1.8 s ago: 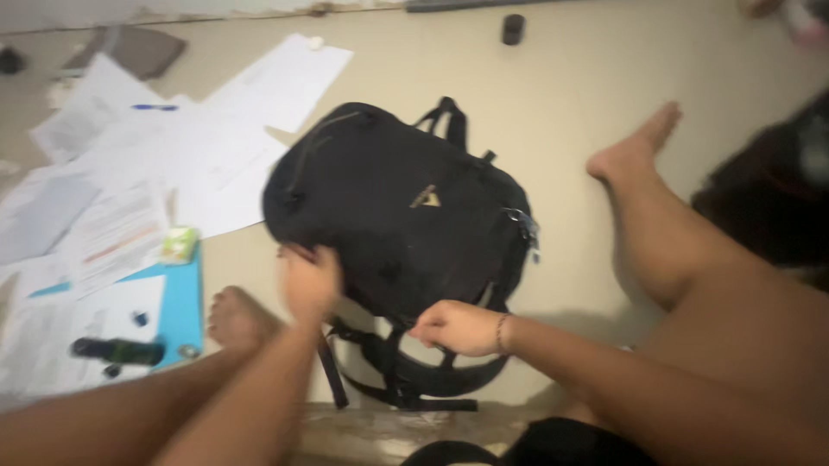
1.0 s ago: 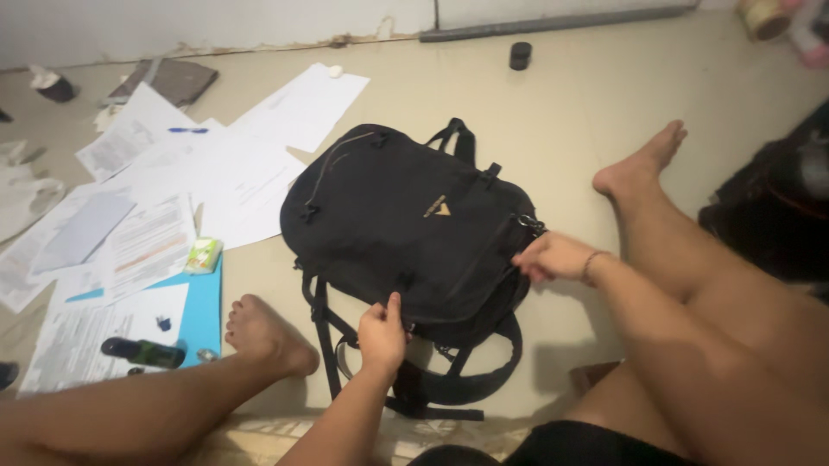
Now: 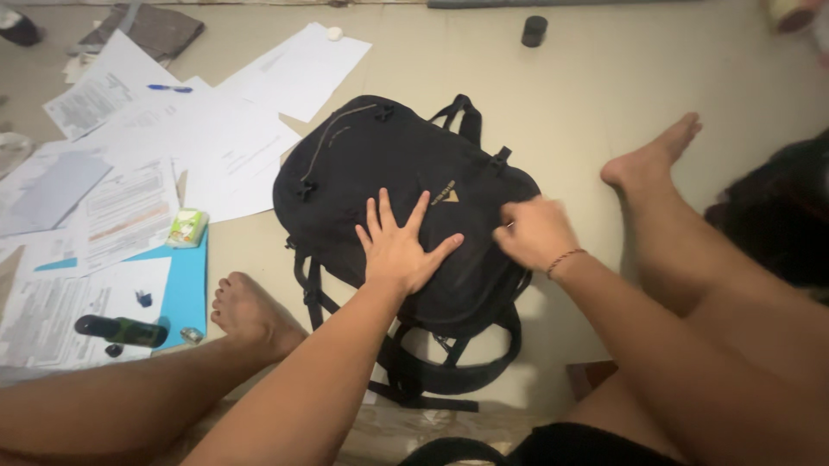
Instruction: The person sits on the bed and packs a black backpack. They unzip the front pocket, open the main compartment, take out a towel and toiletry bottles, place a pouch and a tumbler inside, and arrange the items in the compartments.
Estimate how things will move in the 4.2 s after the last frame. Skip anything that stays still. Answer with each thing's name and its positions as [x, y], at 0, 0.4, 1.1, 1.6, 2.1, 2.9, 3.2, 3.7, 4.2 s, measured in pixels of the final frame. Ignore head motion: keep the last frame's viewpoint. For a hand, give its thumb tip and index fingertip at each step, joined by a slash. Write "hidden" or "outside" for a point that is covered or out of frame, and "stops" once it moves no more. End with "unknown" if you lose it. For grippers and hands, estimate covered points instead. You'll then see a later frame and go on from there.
black backpack: [405, 210] [406, 210] [403, 211] [405, 216] [402, 215] [401, 212] [397, 215] [386, 202] [387, 198]
small bottle with white cap and amber base: hidden hidden hidden hidden [463, 244] [504, 248] [557, 262] [550, 259] [548, 256]
round dark red jar with black lid: hidden hidden [465, 236] hidden hidden [568, 256] [588, 269] [583, 265] [551, 305]
left hand: [462, 242]/[423, 192] [474, 259]/[418, 193] [444, 230]/[438, 205] [436, 227]/[435, 213] [437, 232]/[437, 204] [478, 313]/[456, 229] [422, 301]/[441, 236] [394, 282]/[420, 220] [404, 288]/[419, 218]
right hand: [499, 229]/[508, 227] [428, 328]/[445, 323] [461, 259]/[472, 229] [464, 255]/[465, 226] [460, 266]/[454, 246] [536, 247]/[514, 240] [564, 260]/[554, 261] [560, 252]/[557, 252] [526, 300]/[544, 304]

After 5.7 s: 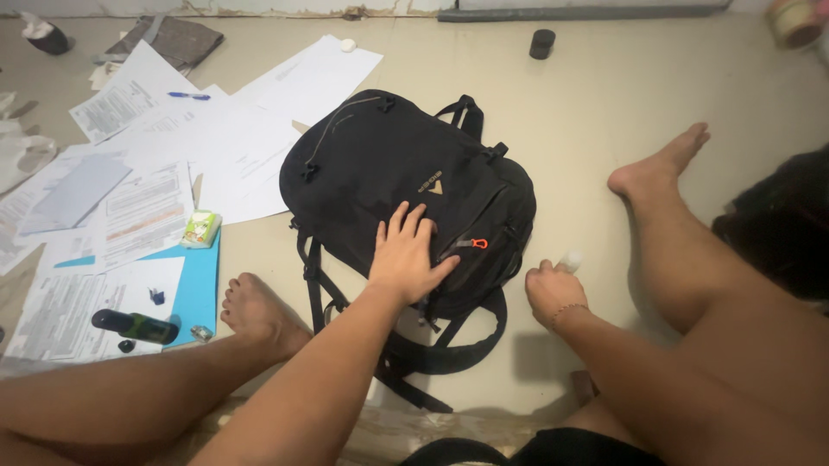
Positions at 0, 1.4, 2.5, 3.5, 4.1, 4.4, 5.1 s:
pink cartoon phone case: hidden hidden hidden [552, 227] [602, 244] [580, 274] [581, 270]
crumpled silver foil pack: hidden hidden hidden hidden [630, 223] [615, 241] [582, 282]
left hand: [456, 262]/[433, 228] [451, 237]/[445, 235] [447, 251]/[441, 247] [431, 249]/[413, 248] stops
right hand: [546, 297]/[542, 287] [497, 251]/[510, 251] [438, 216]/[425, 191] [569, 219]/[555, 207] [596, 260]/[594, 255] [575, 284]/[575, 285] [586, 274]/[582, 274]

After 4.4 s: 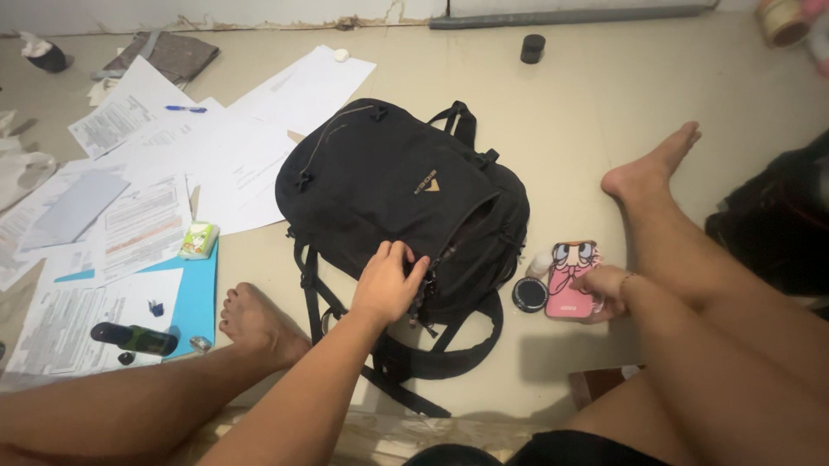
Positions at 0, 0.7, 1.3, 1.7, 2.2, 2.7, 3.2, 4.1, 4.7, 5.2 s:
crumpled silver foil pack: [610, 244] [580, 287] stops
small white tube with blue end: hidden hidden hidden hidden [473, 244] [574, 247] [569, 260] stops
left hand: [425, 261]/[407, 262] [428, 260]/[410, 263] [453, 244]/[437, 249] [447, 254]/[434, 260] [448, 261]/[436, 263] [434, 262]/[430, 256] [447, 239]/[434, 246] [436, 271]/[367, 228] [424, 268]/[357, 225] [353, 267]/[333, 213]
right hand: [574, 289]/[574, 290] [584, 278]/[580, 278] [463, 256]/[460, 240] [408, 244]/[403, 231] [484, 251]/[481, 237] [565, 256]/[576, 251] [450, 274]/[445, 271] [452, 262]/[444, 226] [487, 245]/[504, 210] [454, 293]/[465, 247]

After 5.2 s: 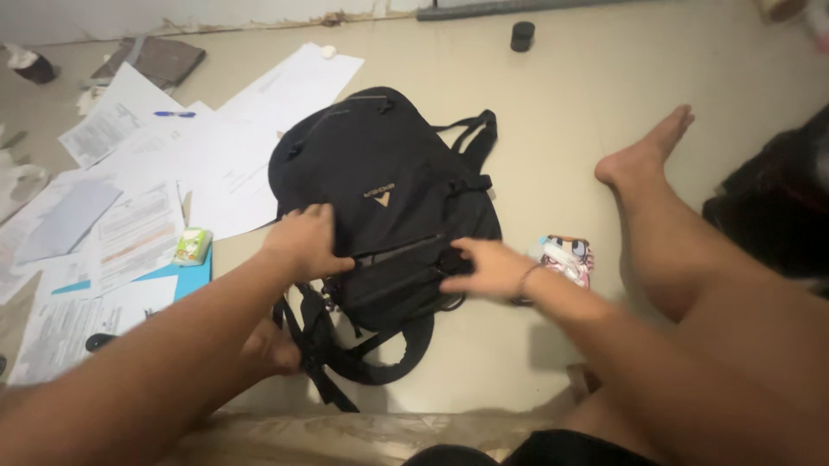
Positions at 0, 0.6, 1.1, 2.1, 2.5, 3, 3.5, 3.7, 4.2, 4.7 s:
crumpled silver foil pack: [567, 273] [567, 273] [567, 273] [567, 273] [567, 281] [566, 289] [592, 281] [587, 286] [525, 286] [514, 279]
small white tube with blue end: [557, 252] [557, 252] [569, 252] [547, 221] [537, 279] [529, 279] [529, 279] [529, 279] [529, 279] hidden
left hand: [345, 265]/[323, 211] [384, 250]/[376, 217] [385, 259]/[367, 227] [386, 260]/[369, 232] [387, 260]/[372, 239] stops
right hand: [447, 288]/[457, 241] [575, 223]/[578, 200] [583, 272]/[601, 255] [573, 246]/[581, 250] [548, 297]/[567, 300] [576, 279]/[611, 275] [589, 296]/[606, 294] [587, 290]/[589, 289] [543, 287]/[548, 290] [567, 265]/[596, 287]

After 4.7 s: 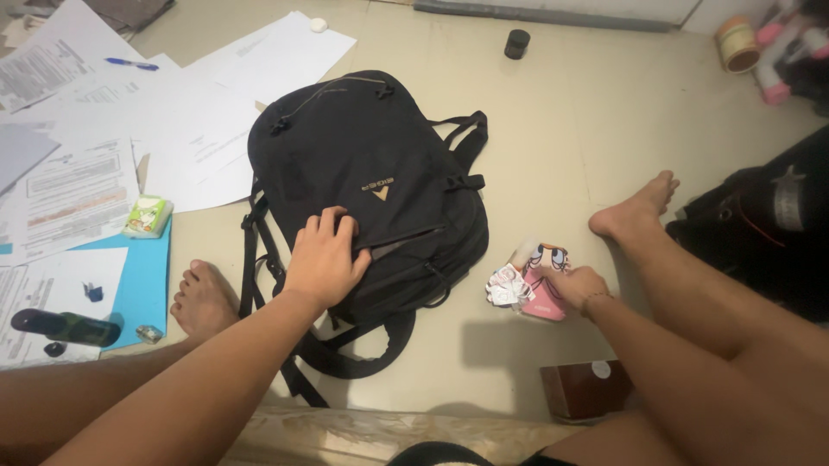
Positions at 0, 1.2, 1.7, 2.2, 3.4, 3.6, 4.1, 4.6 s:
pink cartoon phone case: [545, 283] [546, 303] [546, 303] [550, 291] [418, 250] [420, 229] hidden hidden
left hand: [365, 254]/[351, 232] [367, 260]/[350, 237] [366, 259]/[349, 236] [372, 254]/[355, 230] [391, 228]/[379, 230] [396, 230]/[384, 229] [377, 280]/[344, 260] [370, 276]/[343, 265]
right hand: [536, 272]/[560, 295] [486, 242]/[491, 245] [507, 252]/[514, 239] [555, 256]/[605, 253] [429, 232]/[414, 234] [434, 206]/[426, 204] [410, 226]/[416, 251] [394, 294]/[385, 254]

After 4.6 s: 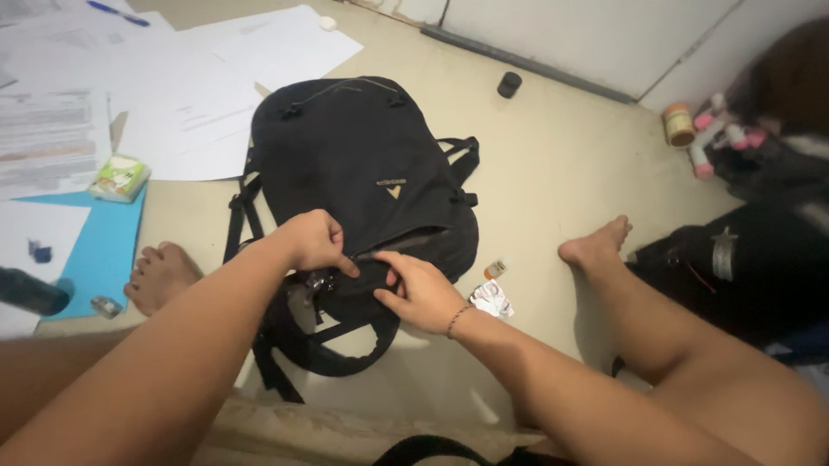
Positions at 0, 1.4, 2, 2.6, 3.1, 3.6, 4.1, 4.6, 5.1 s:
round dark red jar with black lid: [476, 310] [476, 310] [476, 310] [468, 301] [462, 293] hidden hidden hidden hidden
crumpled silver foil pack: [491, 300] [491, 300] [479, 302] [472, 302] hidden hidden hidden hidden hidden
left hand: [350, 275]/[324, 261] [335, 261]/[320, 257] [366, 263]/[333, 237] [363, 254]/[330, 240] [377, 227]/[355, 237] [395, 228]/[381, 233] [387, 250]/[371, 249] stops
right hand: [378, 295]/[373, 255] [373, 292]/[373, 251] [483, 298]/[512, 282] [458, 321]/[478, 291] [454, 281]/[461, 283] [394, 230]/[397, 228] [407, 221]/[408, 214] [402, 217]/[407, 211] [415, 235]/[417, 234]

